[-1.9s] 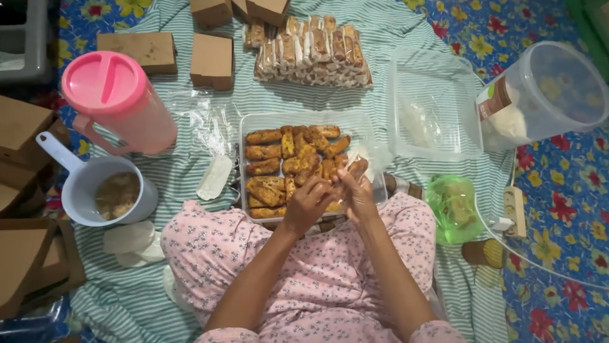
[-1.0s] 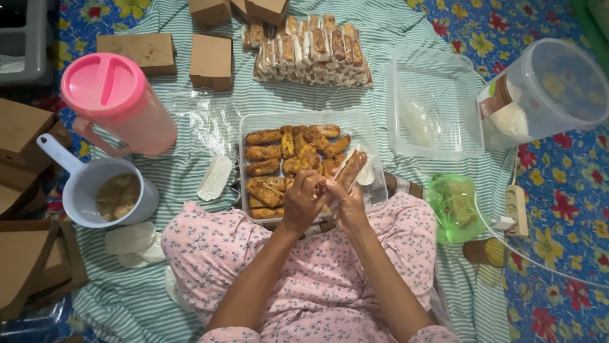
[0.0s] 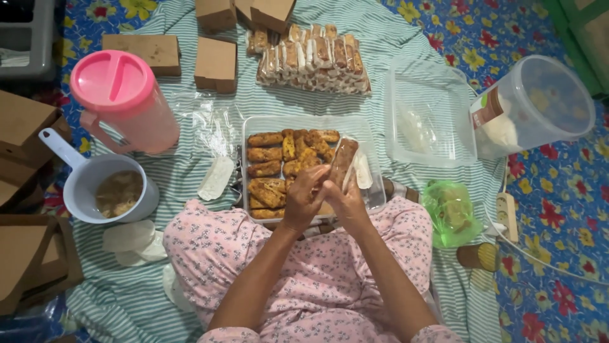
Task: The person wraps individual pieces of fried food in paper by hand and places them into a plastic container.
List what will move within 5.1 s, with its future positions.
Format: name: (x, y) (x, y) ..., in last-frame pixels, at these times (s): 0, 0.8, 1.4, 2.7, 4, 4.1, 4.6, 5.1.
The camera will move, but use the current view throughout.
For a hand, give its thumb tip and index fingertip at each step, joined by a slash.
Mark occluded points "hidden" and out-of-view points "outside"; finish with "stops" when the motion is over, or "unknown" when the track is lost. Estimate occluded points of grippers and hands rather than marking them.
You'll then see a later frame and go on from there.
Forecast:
fried snack on white paper in a clear plastic sleeve: (342, 164) (348, 165) (355, 170) (344, 202) stops
left hand: (329, 182)/(327, 167) (332, 183)/(331, 179) (337, 190)/(334, 190) (333, 194)/(332, 193) (329, 192)/(323, 196) (328, 194)/(323, 196) (325, 196)/(325, 184) (326, 194)/(323, 197)
right hand: (328, 186)/(338, 162) (340, 165)/(336, 166) (350, 170)/(346, 174) (352, 205)/(346, 198) (356, 201)/(365, 207) (354, 200)/(363, 206) (351, 206)/(357, 211) (357, 202)/(363, 206)

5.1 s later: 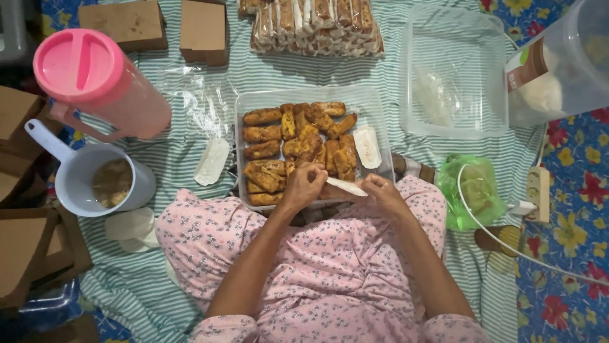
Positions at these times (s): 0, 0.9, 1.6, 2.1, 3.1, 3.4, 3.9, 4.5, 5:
fried snack on white paper in a clear plastic sleeve: (344, 189) (348, 188) (344, 186) (344, 193) (342, 182) (362, 167) (362, 166) (364, 167) (360, 172)
left hand: (325, 175)/(323, 178) (337, 191)/(336, 175) (331, 188)/(330, 173) (331, 193)/(330, 177) (323, 172)/(317, 167) (323, 176)/(320, 176) (334, 186)/(332, 181) (334, 191)/(340, 175) (338, 186)/(336, 179)
right hand: (359, 185)/(365, 189) (363, 180)/(369, 187) (368, 182)/(375, 190) (368, 196)/(381, 211) (339, 194)/(337, 188) (371, 159)/(361, 159) (385, 154)/(373, 147) (384, 156)/(368, 150) (382, 158)/(371, 150)

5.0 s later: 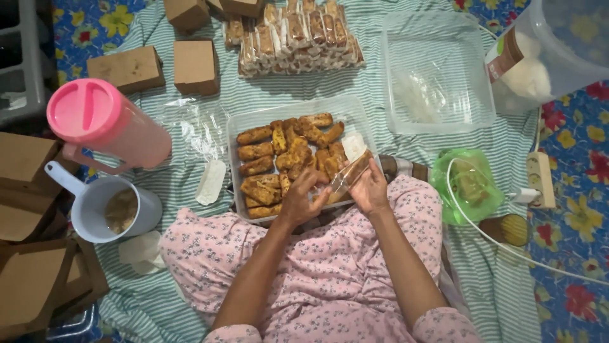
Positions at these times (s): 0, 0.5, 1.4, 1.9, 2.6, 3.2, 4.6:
left hand: (329, 190)/(327, 184) (337, 194)/(339, 178) (334, 186)/(336, 180) (336, 185)/(334, 183) (331, 191)/(330, 186) (320, 180)/(318, 175) (323, 187)/(319, 188)
right hand: (373, 158)/(361, 152) (370, 160)/(349, 157) (365, 161)/(345, 159) (349, 175)/(345, 162) (362, 161)/(355, 156) (365, 162)/(356, 154) (372, 160)/(358, 152)

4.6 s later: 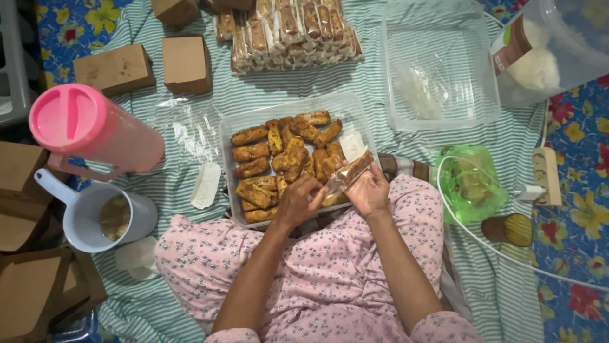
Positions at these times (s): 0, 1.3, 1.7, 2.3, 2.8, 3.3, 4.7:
left hand: (324, 190)/(320, 190) (314, 184)/(314, 176) (326, 193)/(321, 192) (326, 188)/(322, 185) (322, 183)/(320, 184) (318, 187)/(316, 184) (334, 194)/(334, 179)

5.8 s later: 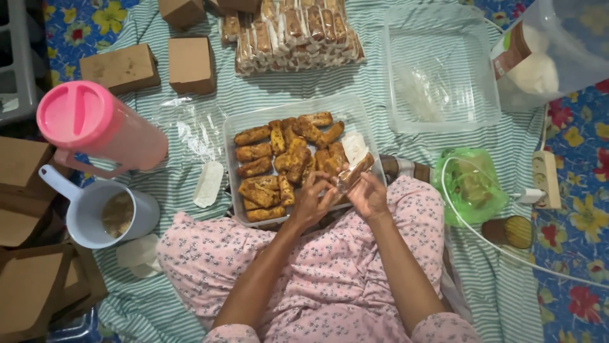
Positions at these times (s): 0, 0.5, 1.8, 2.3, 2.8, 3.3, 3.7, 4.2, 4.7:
fried snack on white paper in a clear plastic sleeve: (356, 171) (356, 174) (359, 168) (357, 170) (350, 171) (326, 175) (322, 178) (320, 181) (314, 181)
left hand: (335, 190)/(332, 192) (335, 196)/(329, 198) (336, 196)/(332, 192) (331, 204)/(328, 200) (320, 182)/(318, 184) (308, 178)/(309, 169) (309, 177)/(308, 164) (307, 178)/(314, 169) (315, 179)/(304, 159)
right hand: (362, 171)/(356, 157) (340, 190)/(348, 168) (344, 188)/(357, 161) (340, 189)/(355, 163) (335, 192)/(351, 162) (317, 202)/(338, 158) (321, 203)/(327, 168) (326, 202)/(327, 165) (308, 208)/(314, 173)

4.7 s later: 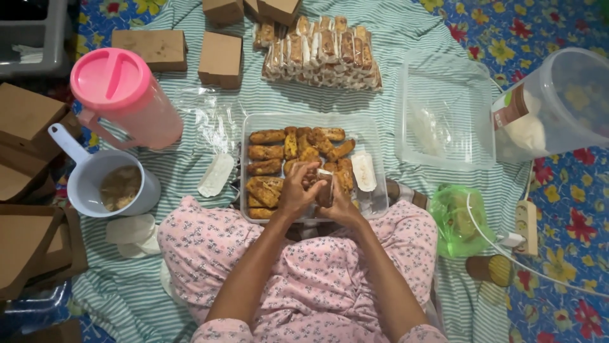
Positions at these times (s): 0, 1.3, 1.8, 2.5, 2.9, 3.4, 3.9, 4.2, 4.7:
left hand: (326, 185)/(319, 164) (330, 179)/(322, 176) (310, 164)/(306, 164) (309, 168)/(304, 171) (313, 170)/(309, 174) (316, 170)/(309, 174) (316, 172)/(309, 174) (309, 167)/(306, 169) (307, 170)/(305, 168)

